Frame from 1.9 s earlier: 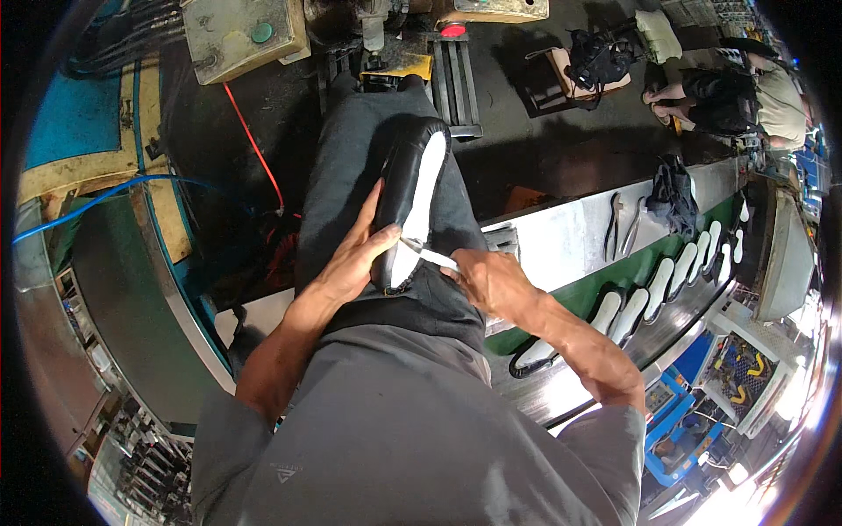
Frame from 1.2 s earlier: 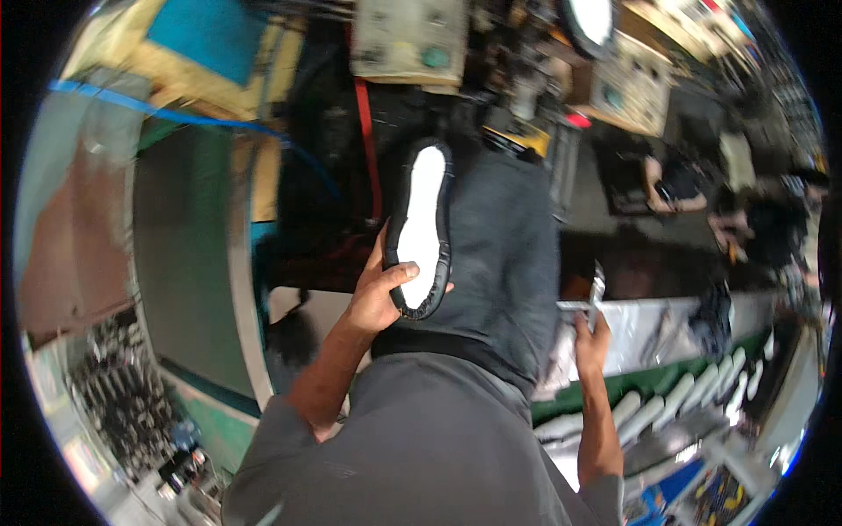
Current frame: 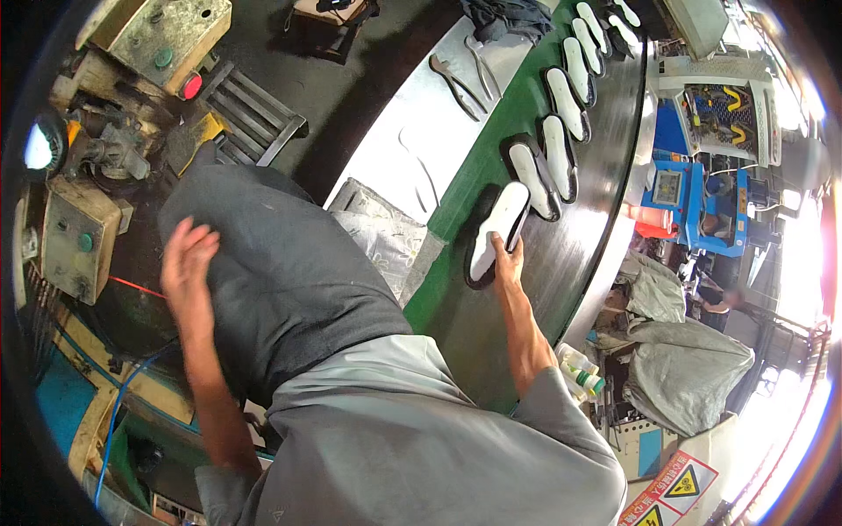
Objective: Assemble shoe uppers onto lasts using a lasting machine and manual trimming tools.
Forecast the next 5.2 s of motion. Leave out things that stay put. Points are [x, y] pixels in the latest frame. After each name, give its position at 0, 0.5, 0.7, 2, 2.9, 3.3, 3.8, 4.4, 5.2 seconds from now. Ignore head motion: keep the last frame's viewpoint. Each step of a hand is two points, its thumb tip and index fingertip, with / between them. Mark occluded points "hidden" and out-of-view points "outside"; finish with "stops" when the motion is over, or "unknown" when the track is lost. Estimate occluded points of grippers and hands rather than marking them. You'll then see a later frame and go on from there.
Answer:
black shoe on last with white insole: [497, 233] [249, 188] [221, 241] [205, 285] [247, 260] [258, 249] [236, 242] [239, 229] hidden
left hand: [203, 248]/[191, 222] [234, 207]/[224, 183] [212, 271]/[203, 243] [177, 261]/[174, 223] [221, 222]/[212, 199] [258, 280]/[236, 249] [259, 290]/[234, 238] [196, 198]/[200, 188] unknown
right hand: [490, 235]/[512, 231] [297, 184]/[296, 170] [267, 220]/[265, 209] [202, 273]/[184, 195] [228, 218]/[232, 181] [295, 264]/[298, 221] [312, 302]/[254, 277] [317, 288]/[263, 278] unknown

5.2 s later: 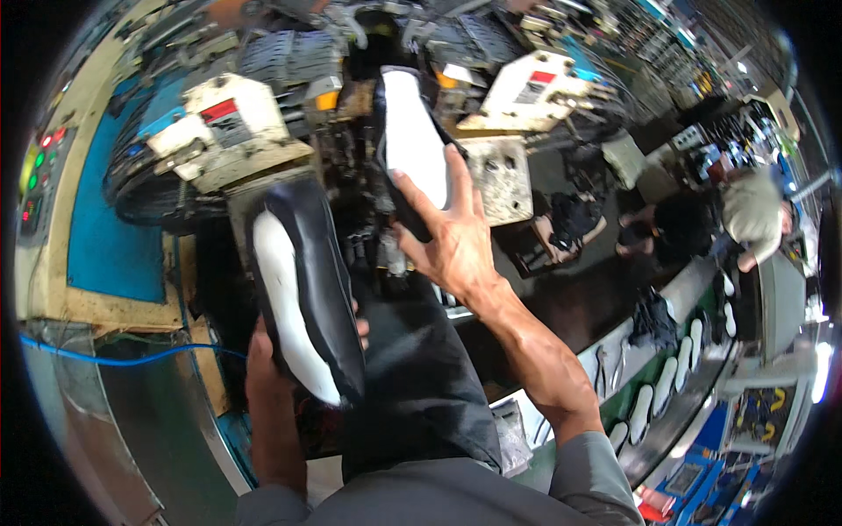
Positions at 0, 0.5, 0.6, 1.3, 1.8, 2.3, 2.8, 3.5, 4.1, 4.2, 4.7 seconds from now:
black shoe on last with white insole: [303, 296] [326, 364] [332, 369] [343, 380] [360, 360] [373, 339] [374, 323] [220, 405] hidden hidden hidden
black shoe on last with white insole: [413, 147] [417, 151] [417, 148] [399, 144] [388, 87] [384, 59] [403, 129] [434, 245] stops
black shoe on last with white insole: [616, 438] [616, 438] [616, 438] [616, 438] [616, 438] [616, 438] [616, 438] [616, 438] [579, 470] stops
left hand: [265, 327]/[323, 278] [292, 368]/[345, 354] [297, 370]/[349, 357] [313, 379]/[357, 371] [332, 355]/[370, 355] [347, 334]/[377, 329] [360, 334]/[363, 302] [220, 405]/[204, 396] [293, 355]/[293, 337] [320, 357]/[319, 339] [504, 431]/[512, 399]
right hand: [411, 235]/[401, 178] [408, 227]/[414, 175] [407, 227]/[414, 175] [390, 226]/[386, 174] [377, 146]/[373, 100] [363, 114]/[369, 69] [415, 340]/[405, 322] [451, 407]/[442, 395] [560, 478]/[580, 474] [555, 486]/[579, 481] [550, 463]/[554, 460]

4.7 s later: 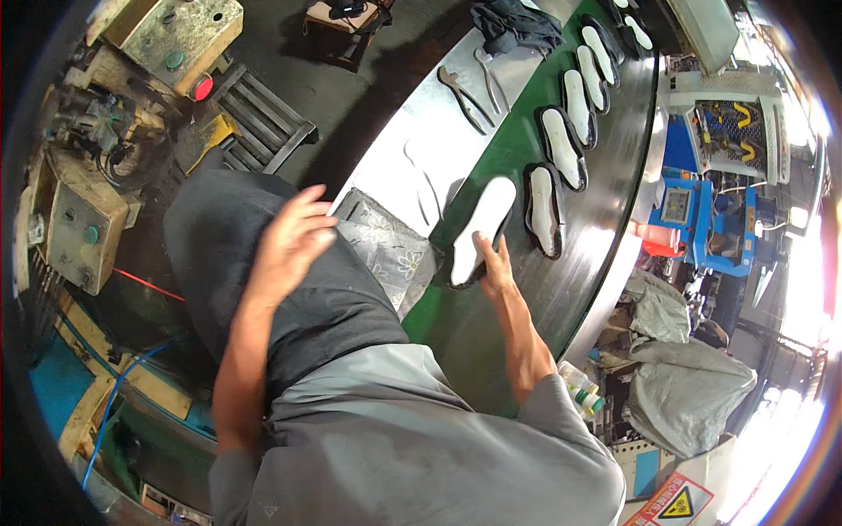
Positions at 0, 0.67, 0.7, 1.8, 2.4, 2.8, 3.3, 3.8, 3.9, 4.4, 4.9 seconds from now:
black shoe on last with white insole: [482, 230] [214, 282] [216, 284] [163, 303] [165, 280] [216, 275] [233, 274] [243, 262] [244, 261] [220, 223] [73, 107]
left hand: [326, 237]/[316, 192] [246, 298]/[223, 254] [251, 302]/[224, 256] [187, 255]/[180, 227] [192, 262]/[188, 224] [217, 231]/[214, 211] [227, 235]/[221, 218] [270, 297]/[242, 262] [270, 298]/[242, 261] [199, 243]/[203, 223] unknown
right hand: [476, 236]/[491, 229] [280, 257]/[287, 232] [283, 262]/[290, 233] [207, 280]/[197, 215] [214, 280]/[189, 205] [229, 244]/[217, 198] [233, 229]/[234, 191] [302, 276]/[291, 231] [302, 276]/[291, 231] [292, 290]/[254, 252] [138, 177]/[101, 145]

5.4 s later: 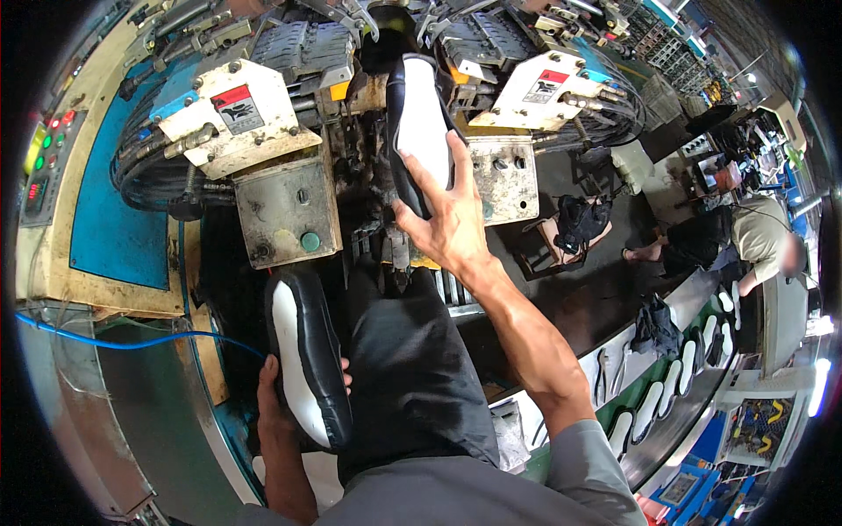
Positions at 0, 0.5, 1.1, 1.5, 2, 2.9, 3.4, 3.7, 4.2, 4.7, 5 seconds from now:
black shoe on last with white insole: [308, 358] [332, 383] [351, 371] [361, 350] [352, 307] [208, 399] hidden hidden hidden hidden hidden
black shoe on last with white insole: [421, 134] [404, 135] [393, 84] [385, 54] [393, 94] [411, 186] stops
black shoe on last with white insole: [590, 471] [590, 471] [590, 471] [590, 471] [590, 471] [590, 471] [590, 471] [601, 482] [591, 454] [430, 409] [422, 408]
left hand: [267, 355]/[324, 343] [298, 377]/[343, 365] [326, 354]/[360, 355] [334, 333]/[371, 339] [325, 300]/[360, 291] [213, 392]/[198, 385] [243, 340]/[245, 325] [318, 344]/[315, 325] [537, 412]/[547, 376] [415, 385]/[417, 360] [402, 378]/[404, 365]
right hand: [401, 210]/[406, 158] [390, 212]/[390, 161] [379, 153]/[377, 106] [369, 107]/[372, 63] [395, 254]/[408, 209] [449, 395]/[440, 384] [570, 463]/[577, 464] [549, 495]/[571, 494] [546, 439]/[542, 433] [434, 435]/[454, 395] [428, 418]/[461, 366]

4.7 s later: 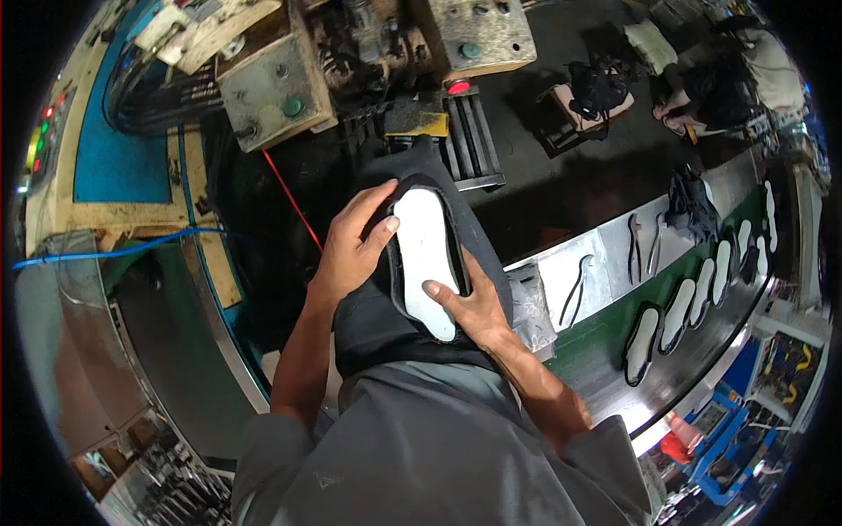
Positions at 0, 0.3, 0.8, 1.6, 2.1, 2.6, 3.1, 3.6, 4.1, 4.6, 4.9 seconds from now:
black shoe on last with white insole: [360, 8] [360, 8] [360, 8] [360, 8] [360, 8] [360, 8] [360, 8] [360, 8] outside [231, 95] [264, 183]
black shoe on last with white insole: [426, 260] [418, 263] [427, 266] [422, 267] [435, 270] [450, 268] [449, 260] [460, 236] [491, 82] outside outside
left hand: [392, 214]/[394, 185] [377, 206]/[380, 194] [414, 216]/[415, 184] [405, 211]/[418, 181] [431, 207]/[437, 183] [445, 218]/[442, 193] [434, 290]/[426, 245] [430, 180]/[431, 169] outside [180, 143]/[266, 110] [230, 201]/[294, 178]
right hand: [427, 286]/[456, 245] [412, 257]/[451, 193] [419, 243]/[443, 185] [453, 222]/[443, 182] [436, 230]/[446, 184] [457, 220]/[461, 190] [457, 314]/[479, 256] [465, 326]/[447, 285] [497, 252]/[494, 197] [367, 35]/outside [355, 43]/outside

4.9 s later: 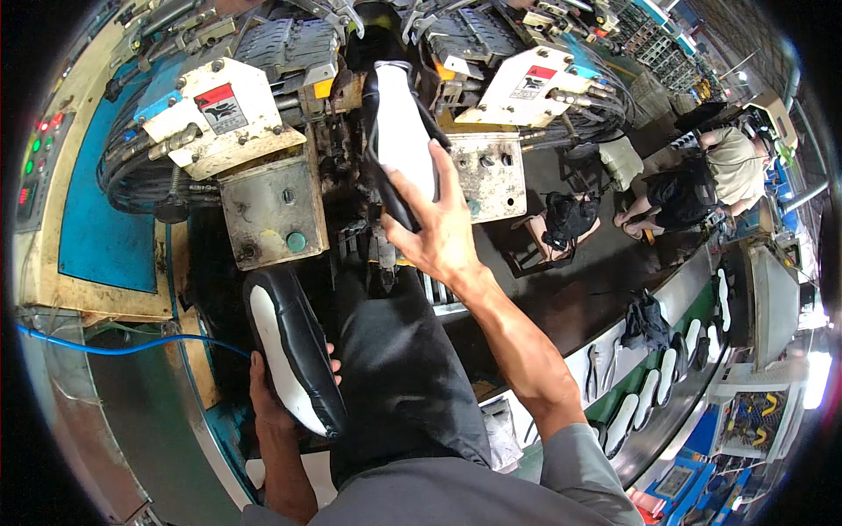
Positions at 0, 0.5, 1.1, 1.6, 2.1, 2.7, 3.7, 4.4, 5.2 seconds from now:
black shoe on last with white insole: [293, 351] [330, 361] [345, 325] [340, 294] [393, 355] [356, 396] hidden hidden hidden
black shoe on last with white insole: [401, 138] [389, 133] [380, 53] hidden hidden hidden hidden hidden hidden
black shoe on last with white insole: [585, 454] [585, 454] [585, 454] [585, 454] [585, 454] [585, 454] [573, 458] [566, 449] [448, 451]
left hand: [249, 350]/[308, 332] [288, 351]/[339, 345] [306, 312]/[352, 312] [310, 287]/[343, 280] [368, 346]/[360, 305] [347, 420]/[338, 372] [290, 351]/[288, 333] [508, 422]/[511, 395] [423, 396]/[418, 356]
right hand: [388, 221]/[389, 166] [379, 220]/[373, 162] [362, 112]/[365, 65] [372, 183]/[386, 128] [405, 374]/[409, 333] [373, 362]/[370, 338] [554, 480]/[571, 473] [548, 448]/[550, 441] [426, 435]/[450, 383]

